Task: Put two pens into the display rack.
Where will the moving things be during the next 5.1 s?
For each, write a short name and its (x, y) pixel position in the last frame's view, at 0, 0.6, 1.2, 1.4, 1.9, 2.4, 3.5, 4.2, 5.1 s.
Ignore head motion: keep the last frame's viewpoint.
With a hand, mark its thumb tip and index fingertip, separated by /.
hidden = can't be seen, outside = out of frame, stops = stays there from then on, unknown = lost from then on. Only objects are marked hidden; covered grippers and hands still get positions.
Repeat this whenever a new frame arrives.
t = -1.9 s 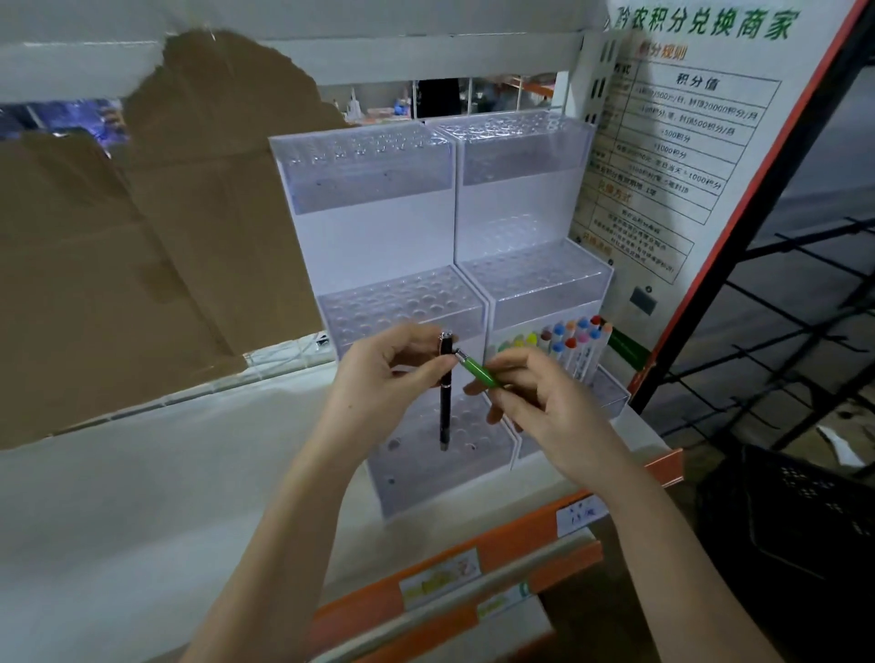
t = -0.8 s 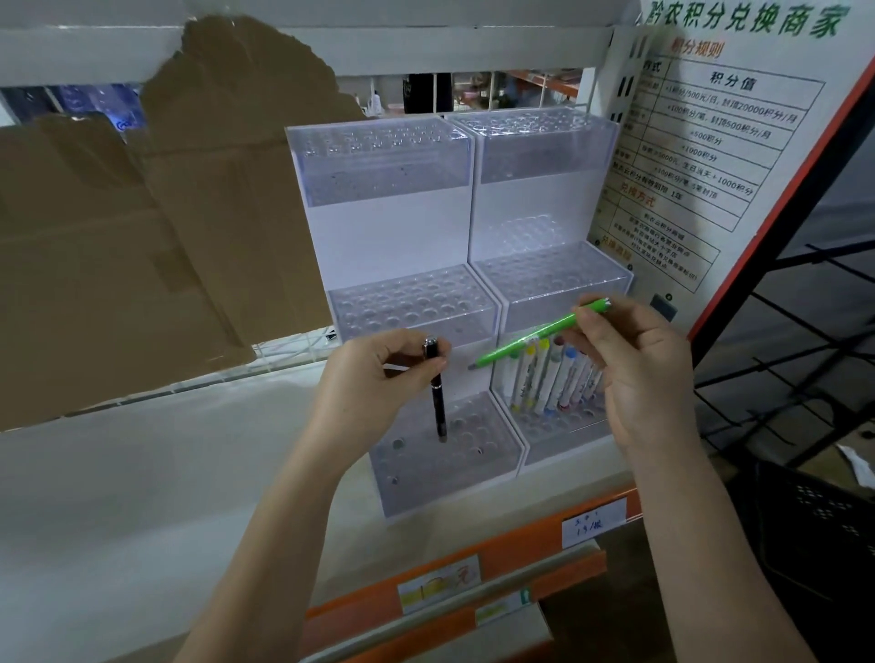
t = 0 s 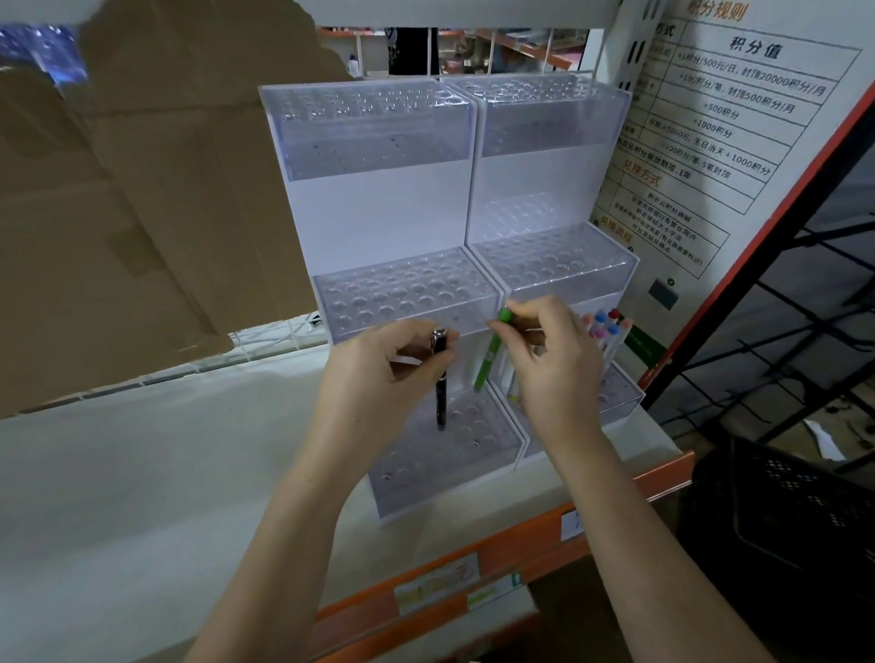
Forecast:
green pen: (492, 350) (476, 376) (475, 374) (476, 377) (478, 375) (476, 373) (475, 375) (481, 374) (463, 387)
right hand: (494, 323)/(510, 314) (479, 349)/(488, 347) (484, 348)/(492, 345) (484, 342)/(496, 343) (488, 339)/(500, 340) (485, 345)/(498, 346) (480, 347)/(493, 345) (482, 342)/(495, 332) (440, 380)/(451, 356)

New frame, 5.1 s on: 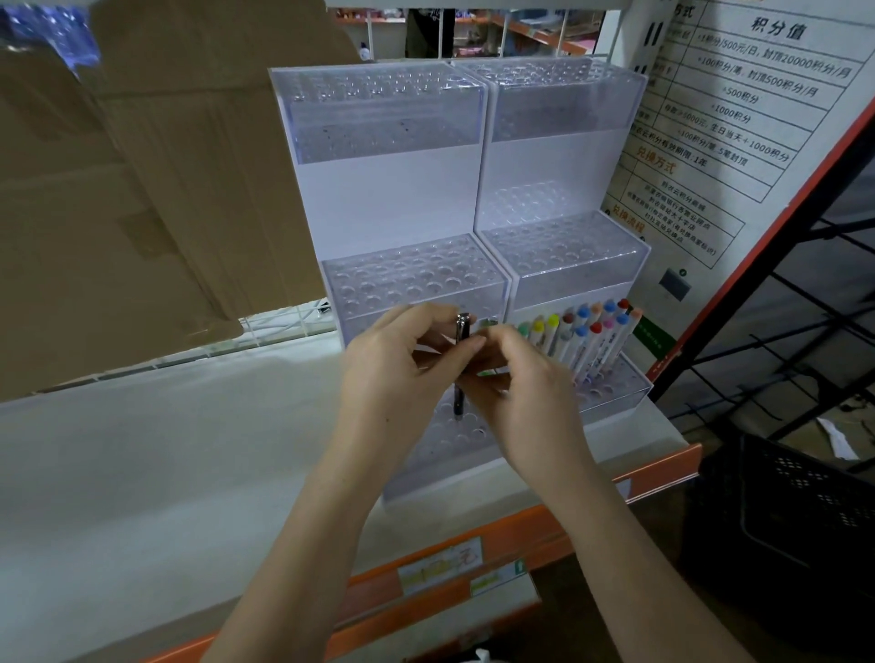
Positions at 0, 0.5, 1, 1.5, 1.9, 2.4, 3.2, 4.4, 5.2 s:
black pen: (461, 365) (493, 339) (483, 345) (472, 368) (475, 368) (473, 368) (470, 368) (472, 356) (472, 356)
left hand: (476, 335)/(476, 320) (416, 404)/(417, 405) (408, 410)/(408, 418) (406, 410)/(407, 417) (406, 408)/(407, 416) (405, 408)/(408, 416) (406, 407)/(407, 416) (395, 414)/(394, 423) outside
right hand: (447, 366)/(458, 342) (483, 334)/(495, 322) (473, 347)/(493, 288) (474, 344)/(475, 316) (479, 349)/(488, 328) (474, 345)/(481, 326) (470, 346)/(479, 330) (475, 381)/(479, 356) (74, 615)/(49, 594)

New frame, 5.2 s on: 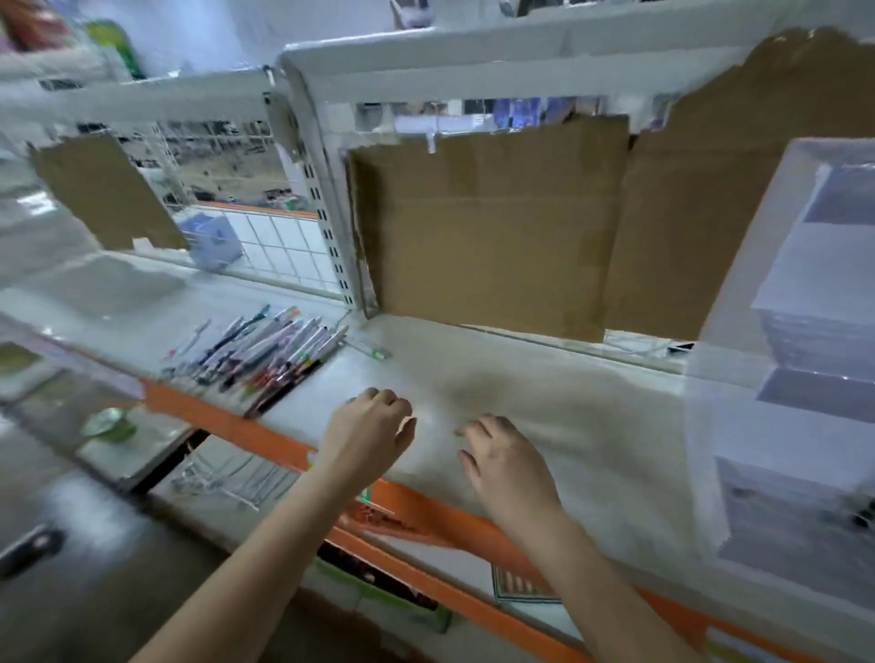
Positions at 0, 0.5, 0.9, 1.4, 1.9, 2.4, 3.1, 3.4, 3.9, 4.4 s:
pink pen: hidden hidden (287, 360) (284, 353) (284, 356) (438, 430) (805, 520) (843, 464) (854, 457) (849, 462)
black pen: hidden hidden (289, 377) (329, 360) (320, 374) (451, 462) outside outside outside (874, 483)
left hand: (409, 426)/(398, 433) (268, 390)/(267, 393) (273, 379)/(261, 383) (266, 374)/(256, 379) (282, 358)/(281, 348) (439, 420)/(439, 421) (824, 515)/(845, 511) (857, 469)/outside (856, 464)/outside (848, 467)/outside
right hand: (462, 465)/(457, 444) (321, 389)/(322, 378) (282, 370)/(304, 363) (335, 365)/(345, 357) (322, 359)/(318, 350) (465, 434)/(465, 426) outside outside outside outside

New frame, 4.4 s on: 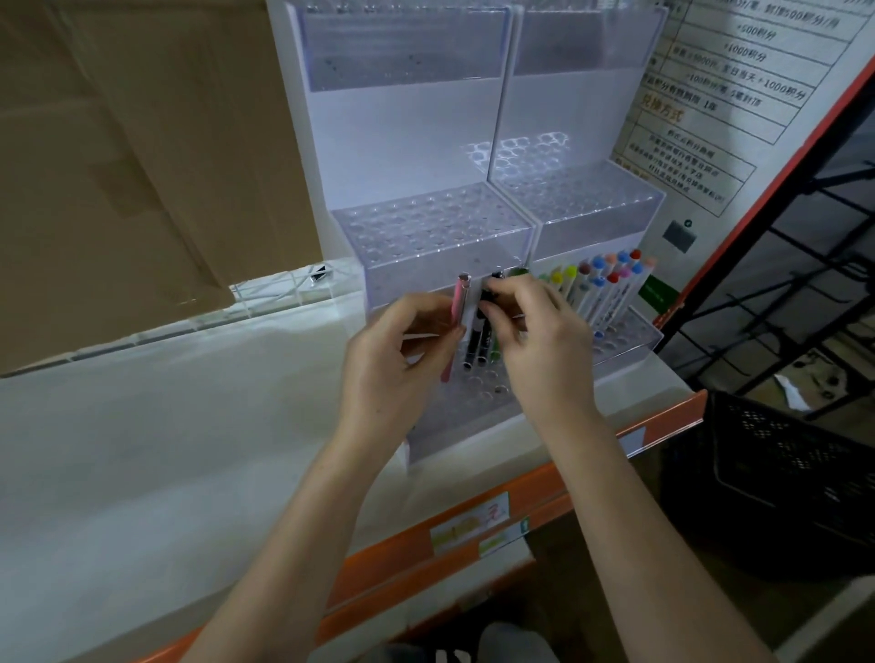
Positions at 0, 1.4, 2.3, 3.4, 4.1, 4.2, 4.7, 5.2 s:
pink pen: (454, 328) (473, 314) (458, 339) (455, 316) stops
left hand: (456, 331)/(460, 305) (427, 373)/(428, 380) (424, 379)/(424, 384) (265, 464)/(270, 466) outside outside outside outside
right hand: (488, 306)/(491, 289) (489, 277)/(496, 253) (464, 299)/(472, 292) (323, 461)/(313, 441) outside outside outside outside

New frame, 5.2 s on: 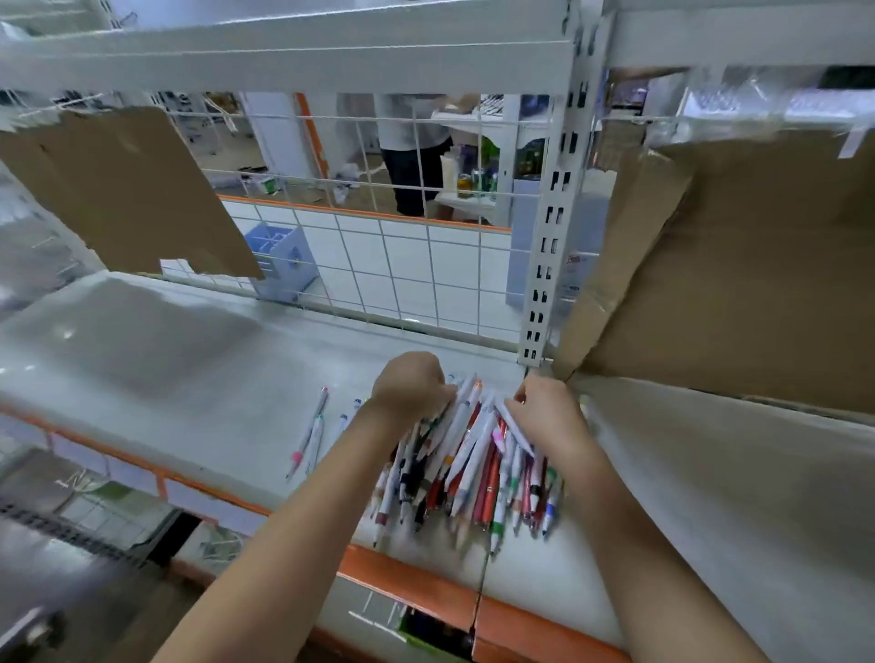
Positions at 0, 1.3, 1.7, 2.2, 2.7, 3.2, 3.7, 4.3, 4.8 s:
plain white pen: (514, 427) outside hidden hidden outside outside outside outside outside
left hand: (442, 388)/(432, 397) outside unknown
right hand: (514, 396)/(520, 407) outside unknown

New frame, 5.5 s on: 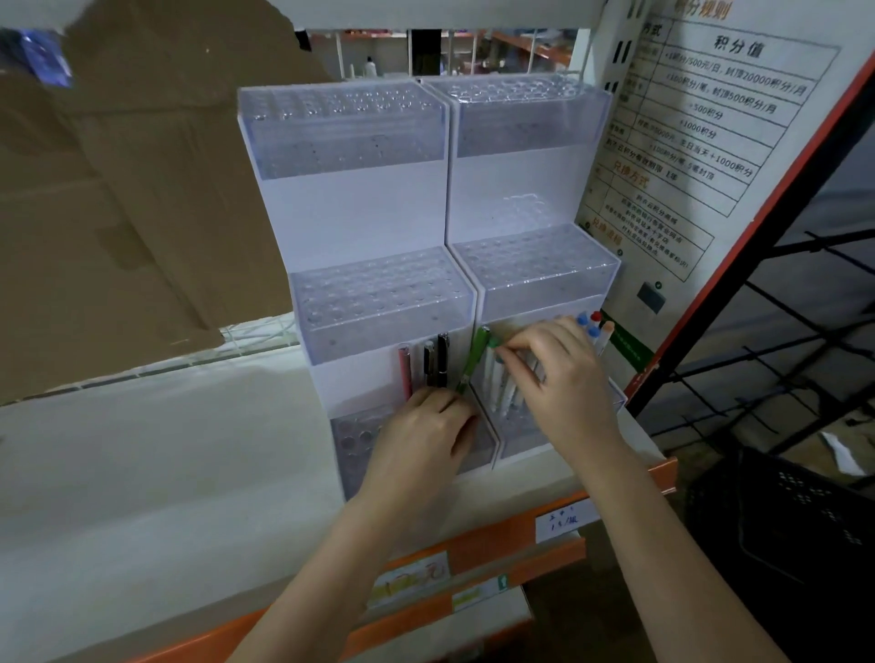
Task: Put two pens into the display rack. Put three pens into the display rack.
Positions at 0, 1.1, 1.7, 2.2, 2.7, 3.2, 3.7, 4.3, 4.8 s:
white pen with yellow cap: hidden outside hidden hidden outside outside (387, 567) (581, 369) (613, 337)
white pen with green cap: outside outside (11, 503) (79, 497) (57, 502) (172, 576) (519, 595) (644, 376) (598, 354)
left hand: (468, 422)/(466, 427) outside outside outside outside (19, 511)/(45, 483) (431, 520)/(436, 494) (583, 357)/(592, 335) (601, 329)/(617, 301)
right hand: (503, 343)/(512, 350) outside outside outside outside (72, 537)/(89, 497) (507, 580)/(515, 573) (672, 359)/(695, 336) (624, 339)/(623, 326)

